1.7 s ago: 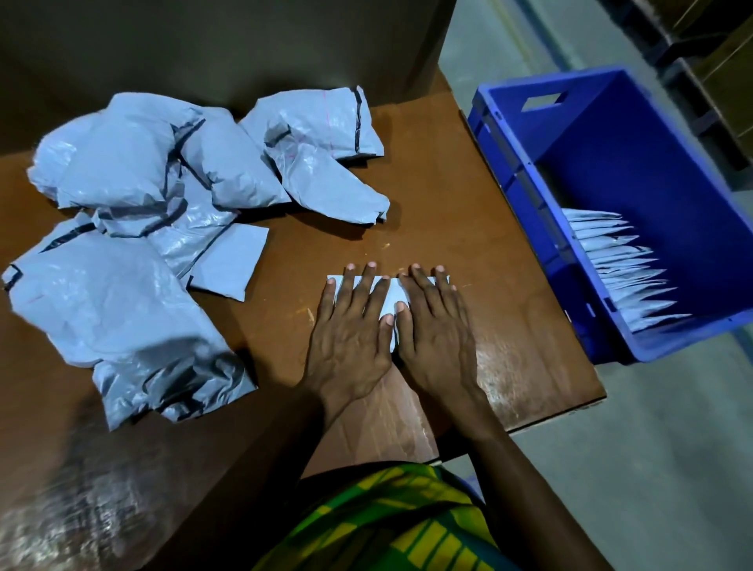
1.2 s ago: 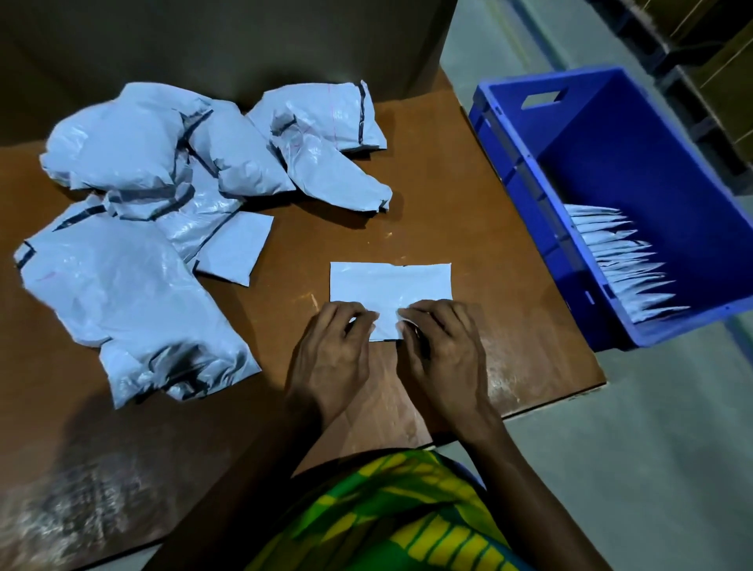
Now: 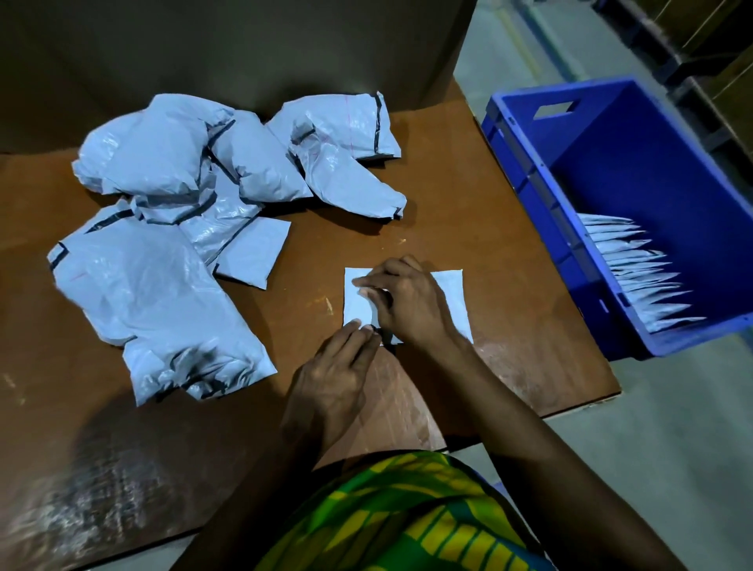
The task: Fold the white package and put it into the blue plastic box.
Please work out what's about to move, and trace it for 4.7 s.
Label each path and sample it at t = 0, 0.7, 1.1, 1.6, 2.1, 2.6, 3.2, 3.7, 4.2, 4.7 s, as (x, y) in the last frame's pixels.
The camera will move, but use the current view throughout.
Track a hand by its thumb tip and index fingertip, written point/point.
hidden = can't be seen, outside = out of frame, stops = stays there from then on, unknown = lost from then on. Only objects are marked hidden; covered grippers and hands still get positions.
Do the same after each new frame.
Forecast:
left hand: (345, 370)/(372, 343) (390, 335)/(410, 308) (390, 337)/(404, 303) (390, 333)/(404, 301) (397, 313)/(398, 294) (382, 328)/(390, 317) (383, 330)/(389, 318) (404, 312)/(406, 272) (398, 306)/(400, 271) (354, 265)/(355, 243)
right hand: (365, 286)/(360, 279) (444, 324)/(439, 311) (445, 315)/(442, 306) (440, 294)/(424, 278) (440, 313)/(438, 295) (433, 313)/(429, 301) (411, 306)/(405, 275) (435, 314)/(436, 286) (444, 338)/(448, 315) (452, 261)/(450, 263)

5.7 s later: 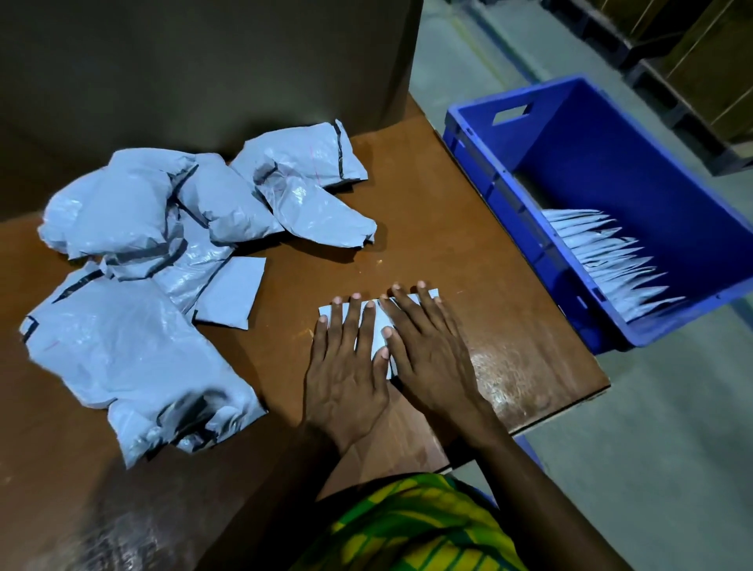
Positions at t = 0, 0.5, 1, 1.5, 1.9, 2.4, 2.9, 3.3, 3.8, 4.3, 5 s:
small white plastic package: (381, 338) (381, 333) (380, 337) (387, 339) (430, 353) (607, 215) (567, 174) (520, 205) (522, 216) (530, 214) (552, 198)
left hand: (377, 346)/(366, 304) (367, 373)/(378, 353) (339, 389)/(358, 369) (335, 377)/(351, 361) (372, 355)/(379, 346) (567, 188)/(577, 177) (533, 180)/(542, 173) (504, 207)/(497, 197) (509, 211)/(502, 203) (525, 219)/(526, 205) (541, 193)/(541, 166)
right hand: (394, 328)/(389, 295) (416, 339)/(411, 324) (404, 367)/(401, 351) (455, 367)/(438, 345) (497, 347)/(491, 336) (677, 219)/(683, 205) (608, 176)/(609, 159) (551, 205)/(547, 200) (568, 212)/(556, 198) (553, 200)/(542, 196) (589, 181)/(578, 173)

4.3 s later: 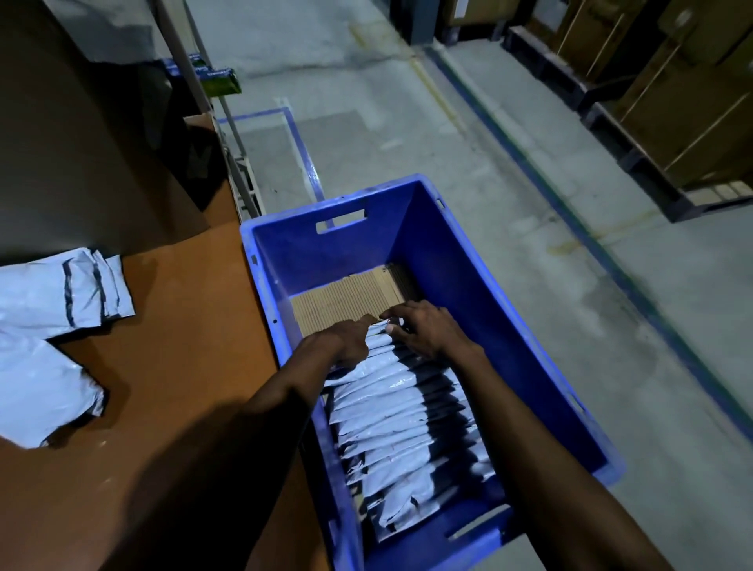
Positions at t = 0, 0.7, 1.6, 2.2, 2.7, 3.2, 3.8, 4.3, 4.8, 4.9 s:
small white plastic package: (376, 331) (374, 331) (359, 339) stops
white package with black stripe: (35, 389) (35, 389) (29, 378) (108, 394) (118, 419) (128, 444) (142, 429) (144, 433) (145, 433) (151, 428)
left hand: (352, 349)/(369, 322) (338, 338)/(352, 296) outside (21, 465)/(21, 450) (21, 453)/(39, 415) (74, 504)/(58, 450) (85, 451)/(76, 400) (83, 467)/(74, 412) (12, 464)/(19, 413) (33, 462)/(39, 410)
right hand: (387, 324)/(384, 313) (407, 317)/(399, 303) (6, 455)/(9, 413) (111, 453)/(83, 456) (80, 451)/(77, 418) (91, 500)/(107, 425) (97, 462)/(129, 403) (106, 470)/(138, 410) (48, 458)/(78, 406) (55, 451)/(84, 403)

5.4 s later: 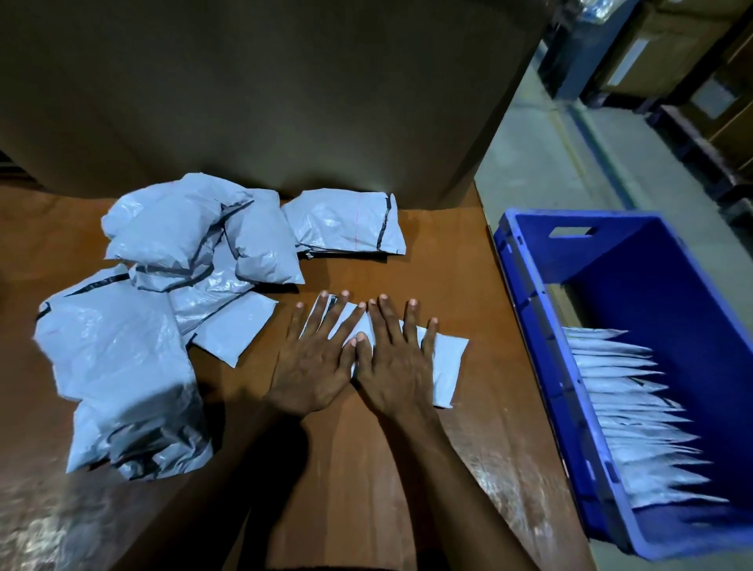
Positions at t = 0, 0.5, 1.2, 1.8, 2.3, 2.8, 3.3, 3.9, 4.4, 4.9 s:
white package with black stripe: (386, 353) (384, 350) (402, 345) (395, 348) stops
left hand: (352, 342)/(357, 306) (373, 383)/(371, 354) (352, 314)/(362, 293) (389, 352)/(384, 310) (392, 352)/(389, 313) (347, 353)/(340, 315) (367, 348)/(353, 309) (401, 342)/(389, 301) (347, 386)/(352, 362) (342, 395)/(354, 362)
right hand: (364, 335)/(376, 304) (425, 385)/(421, 380) (469, 334)/(480, 303) (414, 354)/(422, 322) (411, 354)/(420, 321) (367, 348)/(371, 315) (417, 343)/(426, 309) (417, 342)/(424, 311) (366, 337)/(360, 321) (362, 340)/(351, 323)

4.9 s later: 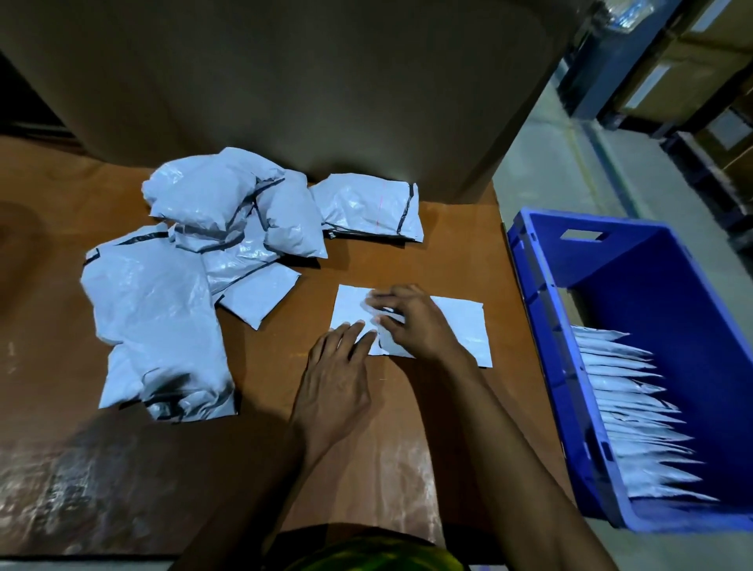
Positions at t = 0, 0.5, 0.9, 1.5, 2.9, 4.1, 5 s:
white package with black stripe: (408, 326) (407, 327) (405, 324) (408, 325) (407, 324) (407, 324) (424, 322)
left hand: (357, 363)/(369, 336) (388, 342)/(396, 319) (400, 334)/(410, 309) (404, 348)/(416, 326) (395, 322)/(399, 289) (405, 323)/(396, 289) (385, 279)/(391, 279)
right hand: (378, 316)/(369, 300) (428, 348)/(405, 337) (441, 326)/(435, 316) (443, 360)/(444, 343) (422, 314)/(422, 292) (417, 326)/(425, 294) (460, 288)/(469, 298)

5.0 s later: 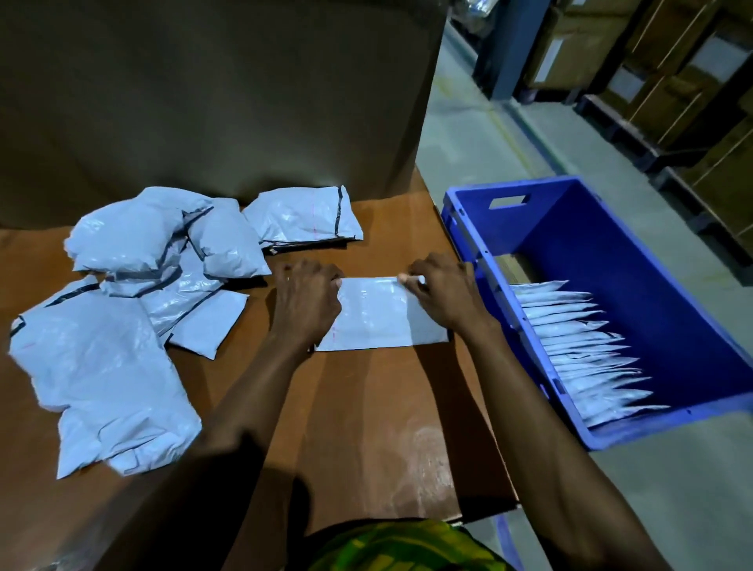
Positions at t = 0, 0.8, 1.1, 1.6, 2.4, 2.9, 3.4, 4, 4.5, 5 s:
white package with black stripe: (376, 312) (361, 319) (362, 319) (367, 324) (372, 314) (472, 243) (553, 228) (523, 283) (528, 284) (533, 284)
left hand: (330, 280)/(337, 279) (367, 321)/(353, 286) (368, 322)/(356, 293) (368, 355)/(359, 327) (355, 351)/(356, 342) (428, 252)/(433, 245) (529, 224)/(538, 218) (490, 274)/(489, 266) (518, 287)/(503, 295) (520, 283)/(508, 290)
right hand: (402, 273)/(413, 280) (379, 323)/(382, 294) (379, 324)/(381, 294) (393, 342)/(398, 336) (409, 332)/(412, 327) (508, 273)/(495, 254) (582, 241)/(575, 228) (555, 281)/(546, 276) (537, 266)/(547, 287) (544, 275)/(537, 272)

